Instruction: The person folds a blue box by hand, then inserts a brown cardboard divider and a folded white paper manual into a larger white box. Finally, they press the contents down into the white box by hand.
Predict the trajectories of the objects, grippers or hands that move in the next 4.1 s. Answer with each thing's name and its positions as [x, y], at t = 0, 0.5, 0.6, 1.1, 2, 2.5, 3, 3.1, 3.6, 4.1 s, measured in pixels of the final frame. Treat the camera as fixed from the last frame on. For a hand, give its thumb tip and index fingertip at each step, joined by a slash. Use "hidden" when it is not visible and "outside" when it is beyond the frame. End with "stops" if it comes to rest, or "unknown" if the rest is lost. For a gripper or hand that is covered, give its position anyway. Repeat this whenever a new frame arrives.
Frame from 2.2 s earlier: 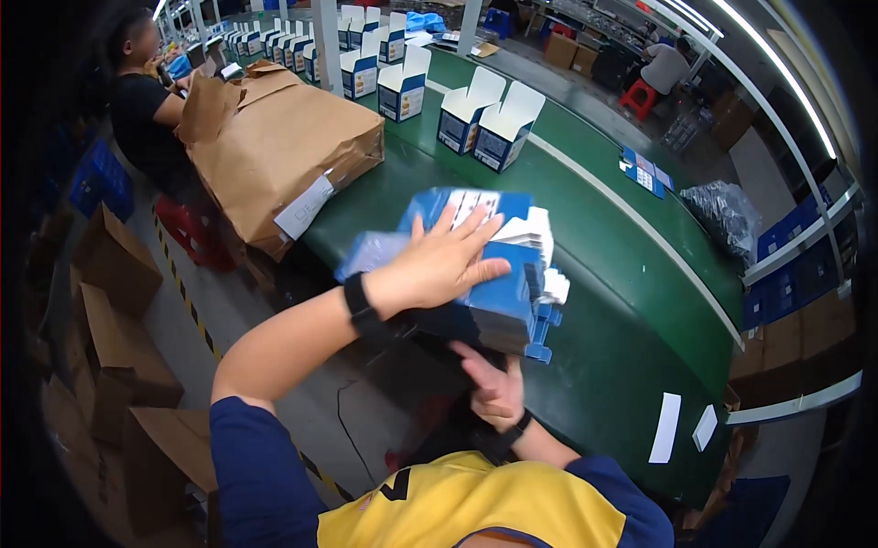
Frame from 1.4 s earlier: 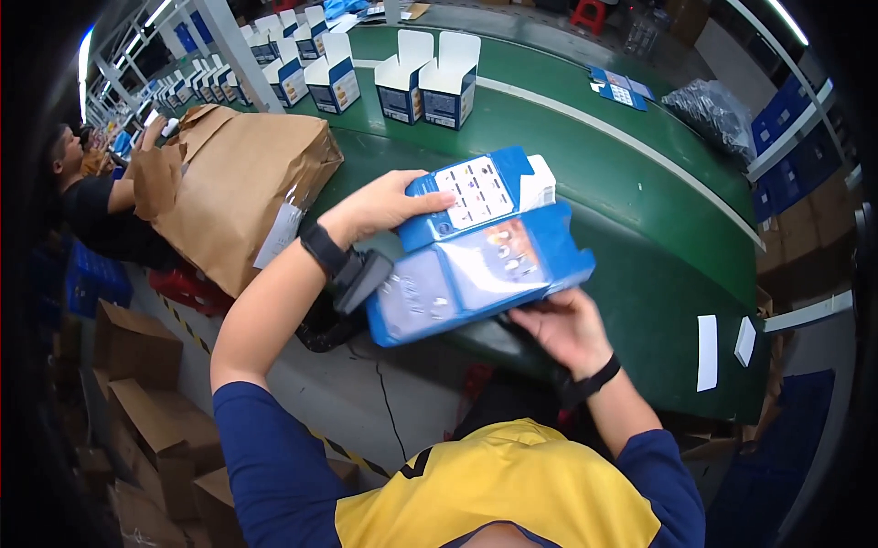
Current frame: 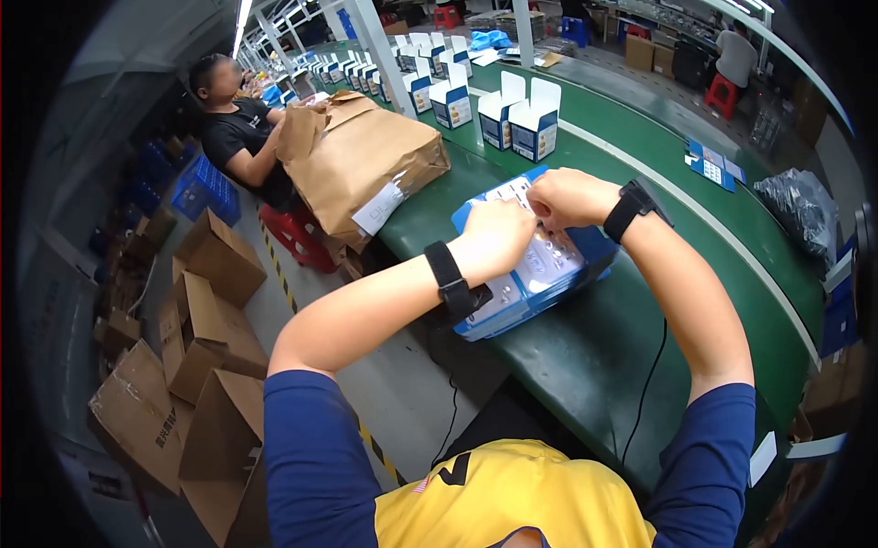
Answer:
thick stack of flat blue cartons: [538, 258] [532, 257] [535, 259] [536, 258] [524, 255] [528, 244] [524, 249] [522, 254] [513, 255] [506, 243]
left hand: [514, 238]/[511, 233] [522, 247]/[521, 237] [520, 244]/[518, 233] [516, 247]/[519, 230] [524, 225]/[519, 227] [523, 203]/[528, 196] [536, 284]/[545, 247] [525, 303]/[546, 266] [468, 222]/[478, 221] [453, 206]/[468, 208]
right hand: [548, 228]/[546, 215] [548, 237]/[540, 216] [546, 238]/[543, 222] [550, 237]/[552, 222] [525, 210]/[526, 201] [543, 159]/[549, 141] [620, 190]/[629, 169] [634, 227]/[658, 211] [508, 283]/[563, 293] [505, 257]/[562, 270]

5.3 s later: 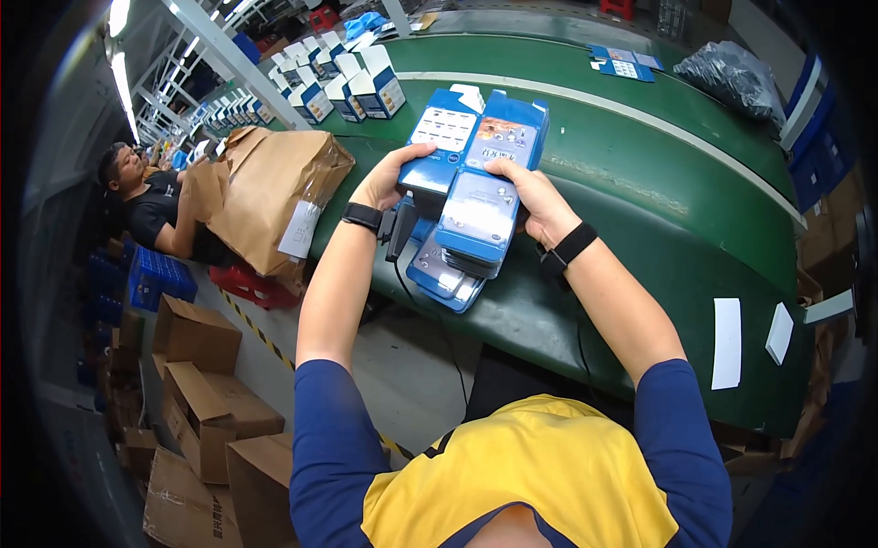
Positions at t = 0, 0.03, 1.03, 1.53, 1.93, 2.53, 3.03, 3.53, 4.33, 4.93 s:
thick stack of flat blue cartons: [476, 171] [475, 172] [601, 276] [524, 232] stops
blue product box: hidden hidden hidden hidden hidden [503, 231] [600, 302] [705, 356] [709, 376] [711, 380]
left hand: [434, 143]/[439, 148] [432, 144]/[439, 149] [564, 276]/[553, 241] [496, 286]/[488, 279] [482, 217]/[451, 191] [501, 209]/[456, 170] [565, 271]/[549, 241] [689, 331]/[679, 282] [644, 366]/[677, 323] [653, 391]/[678, 389]
right hand: [487, 161]/[486, 167] [486, 161]/[485, 165] [623, 301]/[622, 282] [536, 264]/[548, 237] [537, 268]/[582, 224] [531, 286]/[558, 230] [620, 300]/[617, 272] [667, 380]/[688, 354] [673, 439]/[710, 325] [743, 414]/[730, 333]

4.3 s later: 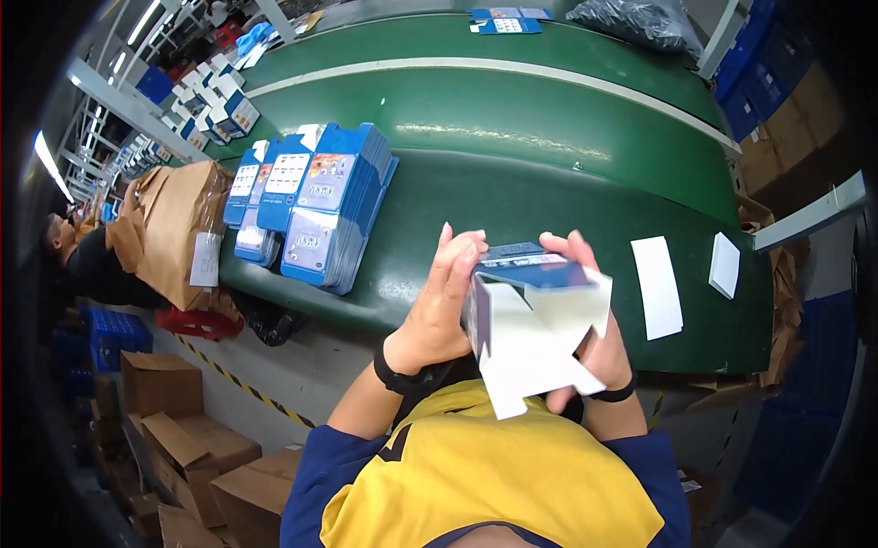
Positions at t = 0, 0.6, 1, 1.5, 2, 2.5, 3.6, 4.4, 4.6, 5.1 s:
blue product box: [535, 315] [531, 324] [503, 320] [484, 331] [496, 332] [474, 277] [449, 94] stops
blue product box: hidden hidden hidden hidden hidden hidden [363, 205] [474, 291] [446, 293] [459, 295]
left hand: [497, 314]/[483, 243] [511, 347]/[528, 341] [503, 343]/[518, 323] [502, 361]/[523, 318] [528, 341]/[480, 257] [504, 320]/[516, 341] [351, 214]/[296, 170] [474, 325]/[456, 239] [468, 315]/[428, 262] [473, 319]/[447, 275]
right hand: [539, 415]/[566, 238] [651, 373]/[597, 240] [534, 375]/[540, 344] [516, 327]/[522, 279] [644, 360]/[610, 208] [570, 251]/[528, 225] [423, 232]/[430, 198] [500, 384]/[564, 209] [514, 414]/[513, 254] [511, 392]/[527, 246]

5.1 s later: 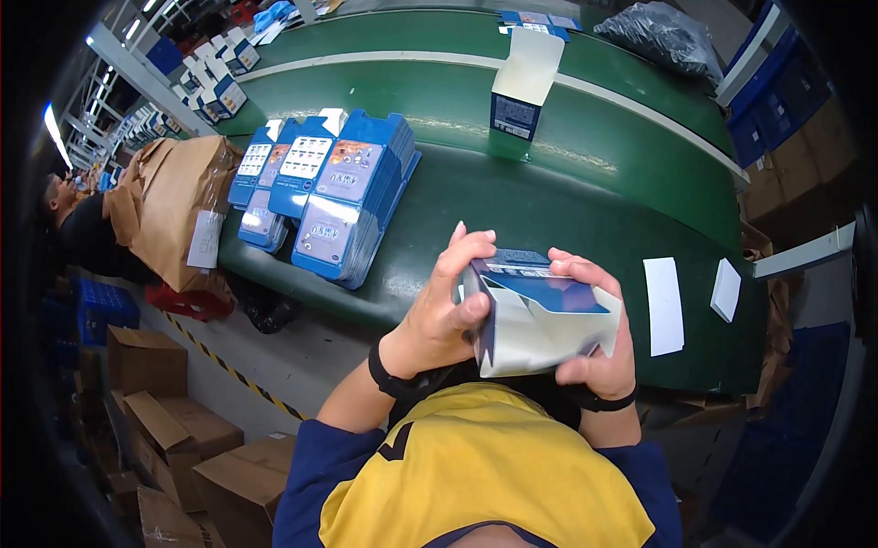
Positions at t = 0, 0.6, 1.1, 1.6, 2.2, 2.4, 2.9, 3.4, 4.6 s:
blue product box: [538, 312] [569, 326] [527, 335] [532, 347] [562, 342] [538, 289] [545, 96] [497, 102] [497, 102]
blue product box: hidden hidden hidden hidden hidden hidden [331, 185] [336, 183] [547, 371]
left hand: [501, 321]/[500, 283] [513, 362]/[531, 329] [513, 364]/[534, 319] [534, 360]/[537, 295] [559, 369]/[554, 258] [523, 331]/[536, 326] [330, 194]/[289, 141] [325, 171]/[282, 114] [510, 336]/[521, 301]
right hand: [542, 396]/[570, 259] [545, 321]/[574, 253] [519, 338]/[527, 268] [583, 297]/[556, 236] [691, 341]/[630, 220] [635, 268]/[590, 225] [550, 122]/[580, 82] [443, 214]/[473, 176] [576, 437]/[587, 265]

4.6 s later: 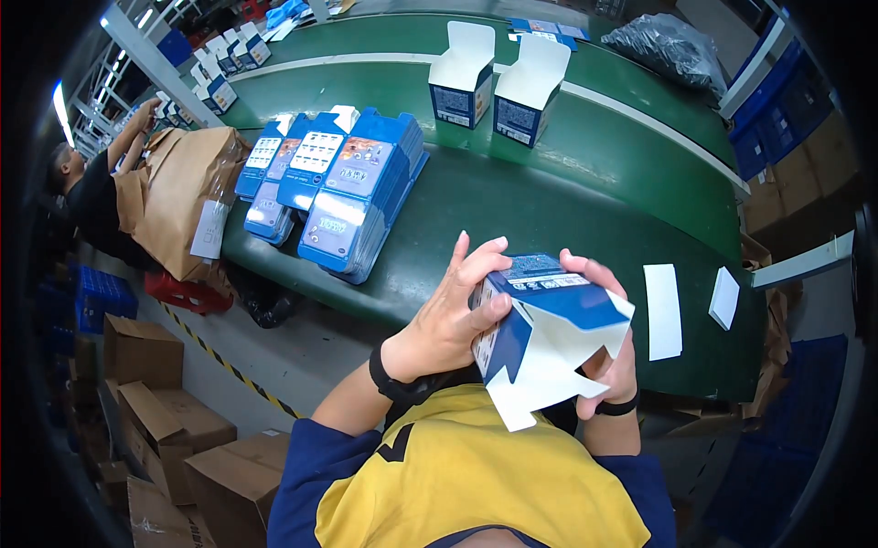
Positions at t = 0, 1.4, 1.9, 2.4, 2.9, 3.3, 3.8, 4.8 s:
blue product box: [549, 336] [509, 348] [509, 360] [466, 239] [524, 110] [492, 90] stops
blue product box: hidden hidden hidden hidden [349, 175] [353, 170] [515, 274] [562, 336]
left hand: [509, 330]/[522, 290] [523, 362]/[553, 329] [539, 348]/[500, 254] [466, 237]/[511, 226] [341, 201]/[314, 124] [313, 167]/[287, 106] [501, 279]/[456, 193] [524, 329]/[532, 264]
right hand: [573, 429]/[587, 260] [523, 338]/[539, 262] [630, 382]/[618, 237] [580, 244]/[559, 180] [548, 135]/[574, 88] [502, 184]/[535, 145] [524, 322]/[522, 297] [572, 348]/[598, 262]

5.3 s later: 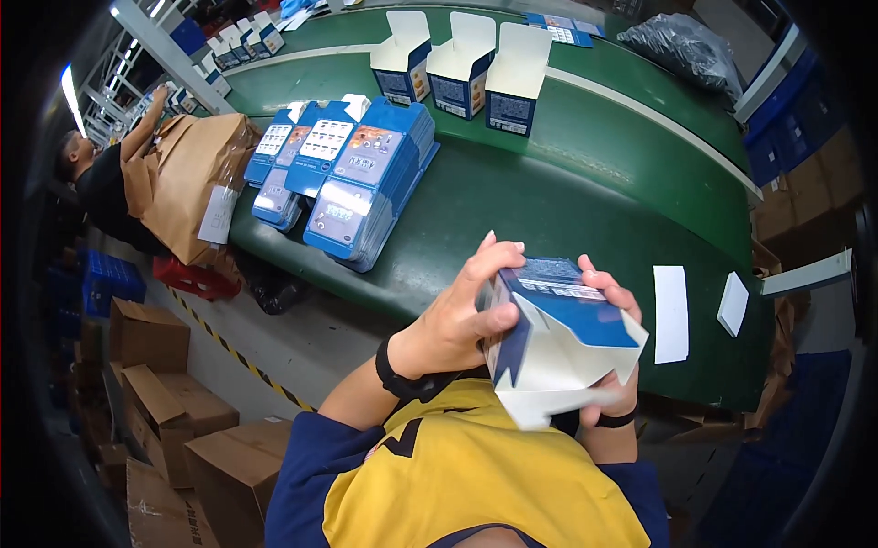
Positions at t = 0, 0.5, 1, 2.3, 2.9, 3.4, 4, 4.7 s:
blue product box: [560, 336] [554, 336] [533, 327] [539, 365] [570, 291] [543, 256] [552, 98] [552, 98]
left hand: [519, 335]/[524, 268] [519, 362]/[547, 348] [521, 360]/[544, 332] [521, 345]/[572, 327] [541, 335]/[560, 291] [519, 306]/[547, 340] [357, 168]/[324, 99] [341, 150]/[313, 96]
right hand: [572, 437]/[607, 287] [587, 362]/[599, 294] [547, 383]/[551, 338] [561, 349]/[564, 285] [688, 305]/[622, 235] [591, 261]/[545, 233] [571, 147]/[625, 120] [493, 272]/[523, 210]

